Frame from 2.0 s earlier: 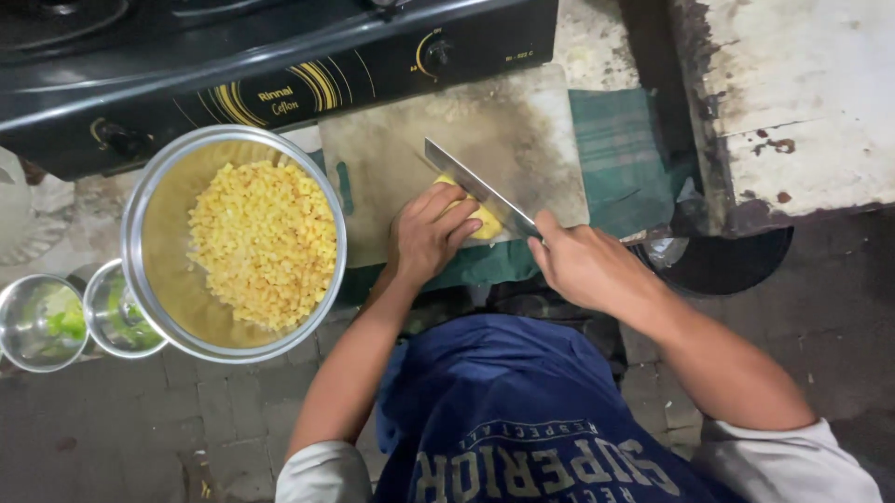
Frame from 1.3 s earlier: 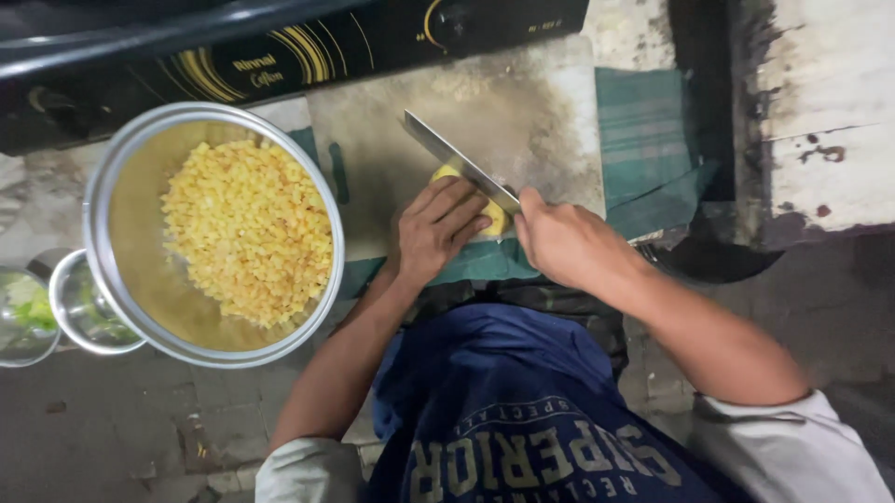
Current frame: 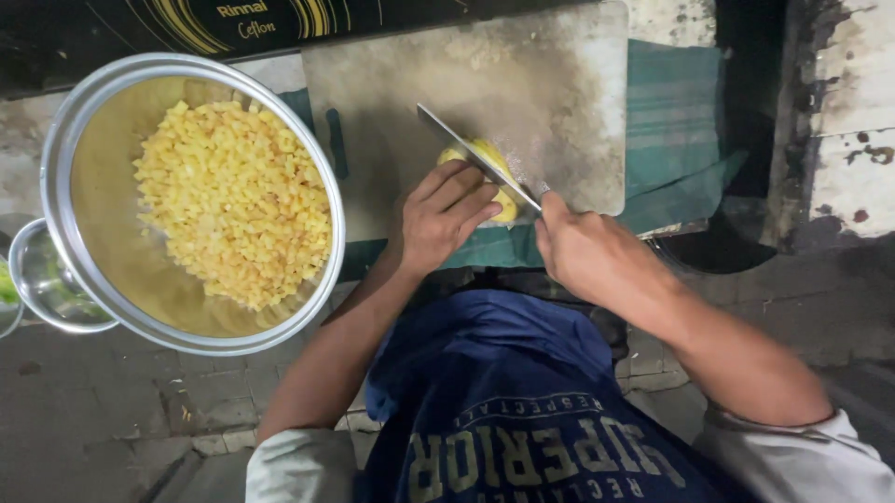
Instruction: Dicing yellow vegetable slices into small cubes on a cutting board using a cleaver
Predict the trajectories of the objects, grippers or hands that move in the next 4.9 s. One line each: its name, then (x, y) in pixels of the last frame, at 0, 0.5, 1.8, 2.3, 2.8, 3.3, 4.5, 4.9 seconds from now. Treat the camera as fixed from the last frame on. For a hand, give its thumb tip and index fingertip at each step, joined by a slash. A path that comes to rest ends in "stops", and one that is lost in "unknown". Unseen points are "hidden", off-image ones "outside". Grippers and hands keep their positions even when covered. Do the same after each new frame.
steel cleaver: (489, 166) (494, 165) (459, 149) (496, 202) (480, 185) (469, 171) (469, 183) (461, 172)
left hand: (499, 203)/(497, 189) (499, 218)/(497, 207) (486, 211)/(486, 198) (492, 227)/(491, 221) (485, 216)/(485, 207) (474, 196)/(481, 187) (478, 215)/(479, 213) (476, 212)/(475, 207)
right hand: (541, 226)/(553, 226) (553, 225)/(560, 212) (518, 201)/(526, 198) (549, 259)/(556, 241) (538, 260)/(553, 253) (518, 224)/(534, 226) (527, 246)/(540, 243) (511, 229)/(528, 227)

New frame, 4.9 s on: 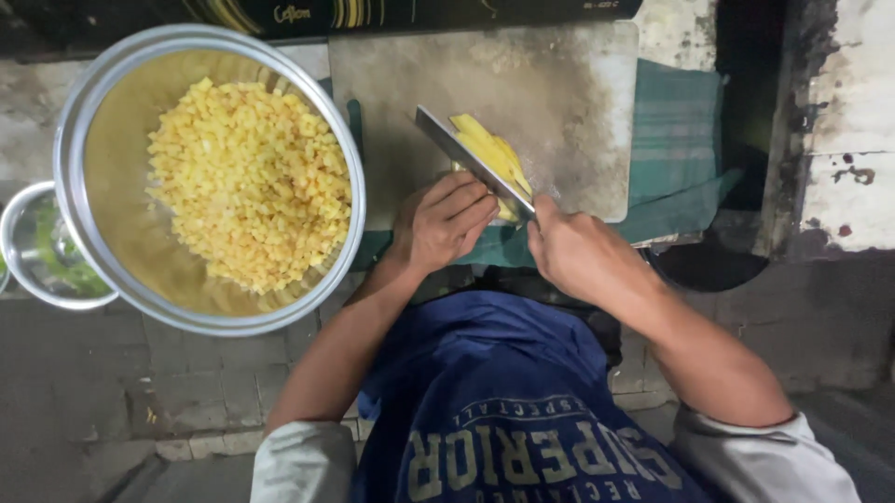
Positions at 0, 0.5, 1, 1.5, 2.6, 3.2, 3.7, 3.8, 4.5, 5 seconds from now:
steel cleaver: (482, 170) (488, 163) (494, 191) (477, 167) (477, 184) (466, 155) (476, 192) (472, 189) (475, 133) (560, 117)
left hand: (496, 208)/(495, 204) (501, 229)/(499, 219) (501, 228)/(498, 218) (495, 215)/(492, 206) (491, 221)/(489, 215) (487, 224)/(484, 215) (481, 226)/(479, 221) (479, 225)/(478, 219) (481, 215)/(483, 211) (472, 229)/(521, 159)
right hand: (529, 227)/(543, 227) (540, 227)/(546, 212) (546, 251)/(553, 237) (524, 229)/(537, 224) (529, 242)/(539, 237) (518, 213)/(524, 200) (528, 252)/(534, 237) (524, 248)/(532, 235) (530, 204)/(541, 193) (602, 208)/(609, 190)

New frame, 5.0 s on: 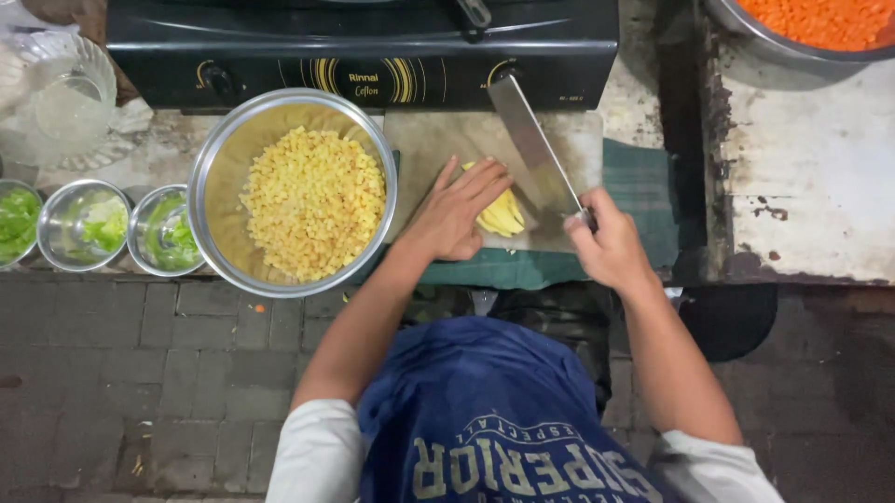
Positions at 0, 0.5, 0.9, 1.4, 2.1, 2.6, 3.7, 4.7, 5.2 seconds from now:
steel cleaver: (538, 156) (543, 185) (527, 176) (502, 207) (578, 209) (542, 217) (540, 216) (523, 210) (516, 196)
left hand: (473, 237)/(511, 184) (478, 236)/(504, 194) (484, 237)/(491, 192) (511, 215)/(520, 188) (493, 223)/(504, 196) (507, 220)/(508, 197) (512, 225)/(508, 185) (508, 241)/(493, 171) (509, 231)/(492, 183)
right hand: (572, 224)/(578, 212) (583, 242)/(589, 220) (568, 236)/(571, 219) (543, 249)/(545, 233) (604, 277)/(619, 259) (552, 291)/(561, 269) (544, 288)/(552, 264) (531, 286)/(538, 262) (536, 269)/(537, 245)

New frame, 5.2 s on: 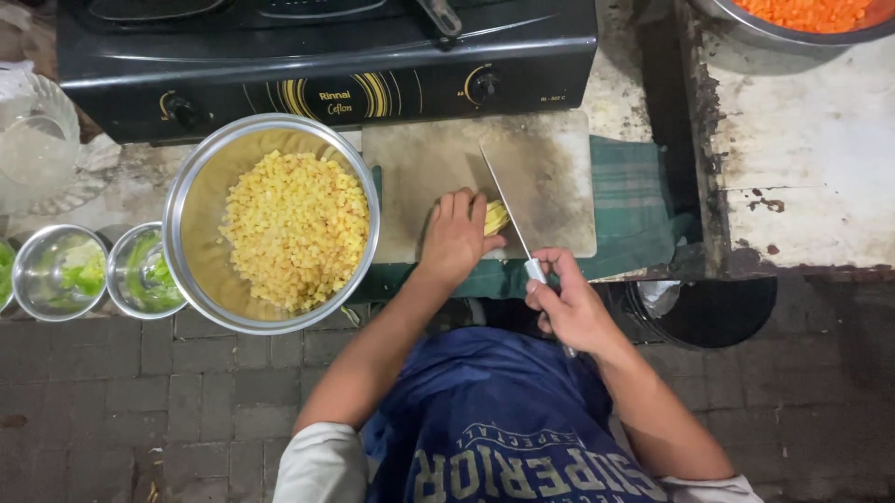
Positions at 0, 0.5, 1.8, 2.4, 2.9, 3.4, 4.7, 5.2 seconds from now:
steel cleaver: (508, 210) (517, 207) (511, 201) (513, 182) (506, 199) (491, 182) (487, 190) (502, 175)
left hand: (503, 242)/(482, 194) (501, 235)/(497, 226) (505, 221)/(499, 218) (505, 228)/(498, 224) (505, 226)/(498, 220) (504, 225)/(497, 220) (507, 222)/(500, 217) (500, 241)/(497, 225)
right hand: (534, 284)/(534, 258) (549, 281)/(548, 254) (545, 266)/(550, 267) (545, 249)/(553, 252) (540, 266)/(547, 266) (521, 240)/(529, 240) (517, 250)/(524, 249) (536, 245)/(545, 241)

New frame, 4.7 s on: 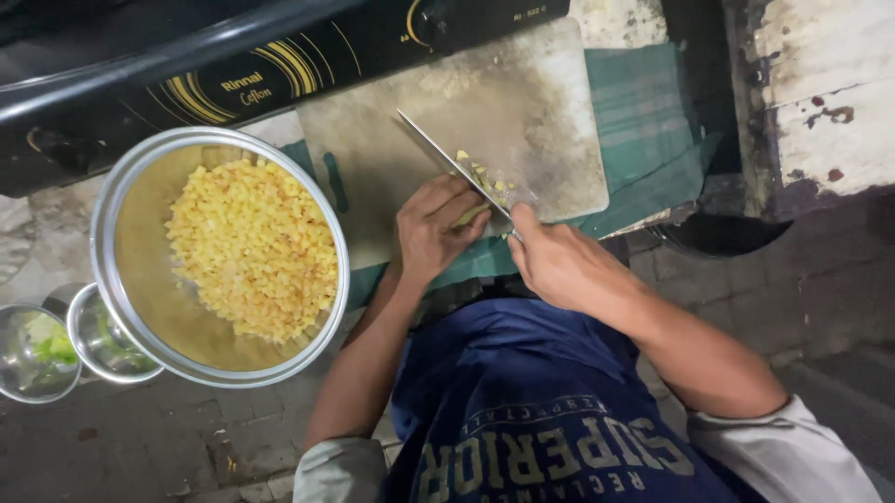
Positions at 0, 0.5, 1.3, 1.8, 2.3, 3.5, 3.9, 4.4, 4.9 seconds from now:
steel cleaver: (464, 172) (479, 160) (470, 183) (442, 158) (469, 186) (454, 144) (540, 114) (549, 104) (545, 124)
yellow vegetable slices: (466, 207) (466, 204) (464, 204) (459, 209) (461, 212) (460, 214) (446, 213) stops
left hand: (496, 207)/(486, 201) (492, 229)/(484, 213) (486, 224)/(480, 214) (483, 228)/(479, 218) (484, 229)/(482, 222) (486, 243)/(478, 226) (521, 260)/(491, 245) (512, 245)/(500, 248) (510, 213)/(514, 213)
right hand: (514, 242)/(522, 234) (536, 242)/(546, 228) (526, 252)/(534, 243) (497, 225)/(504, 212) (529, 256)/(539, 242) (515, 219)/(526, 204) (574, 205)/(578, 194) (567, 186)/(577, 170) (565, 192)/(571, 176)

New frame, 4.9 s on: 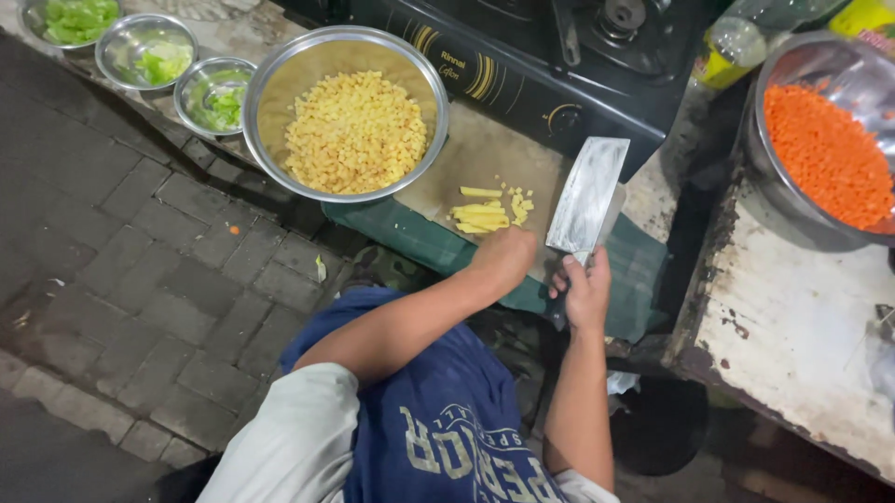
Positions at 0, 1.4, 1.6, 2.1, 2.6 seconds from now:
steel cleaver: (586, 207) (526, 203) (530, 203) (566, 289) (625, 306)
left hand: (523, 247)/(524, 252) (553, 309)/(577, 270) (549, 307)/(581, 261) (559, 275)/(585, 234) (562, 208)/(555, 176)
right hand: (567, 258)/(576, 252) (536, 300)/(546, 303) (538, 296)/(546, 301) (559, 357)/(569, 356) (613, 387)/(634, 374)

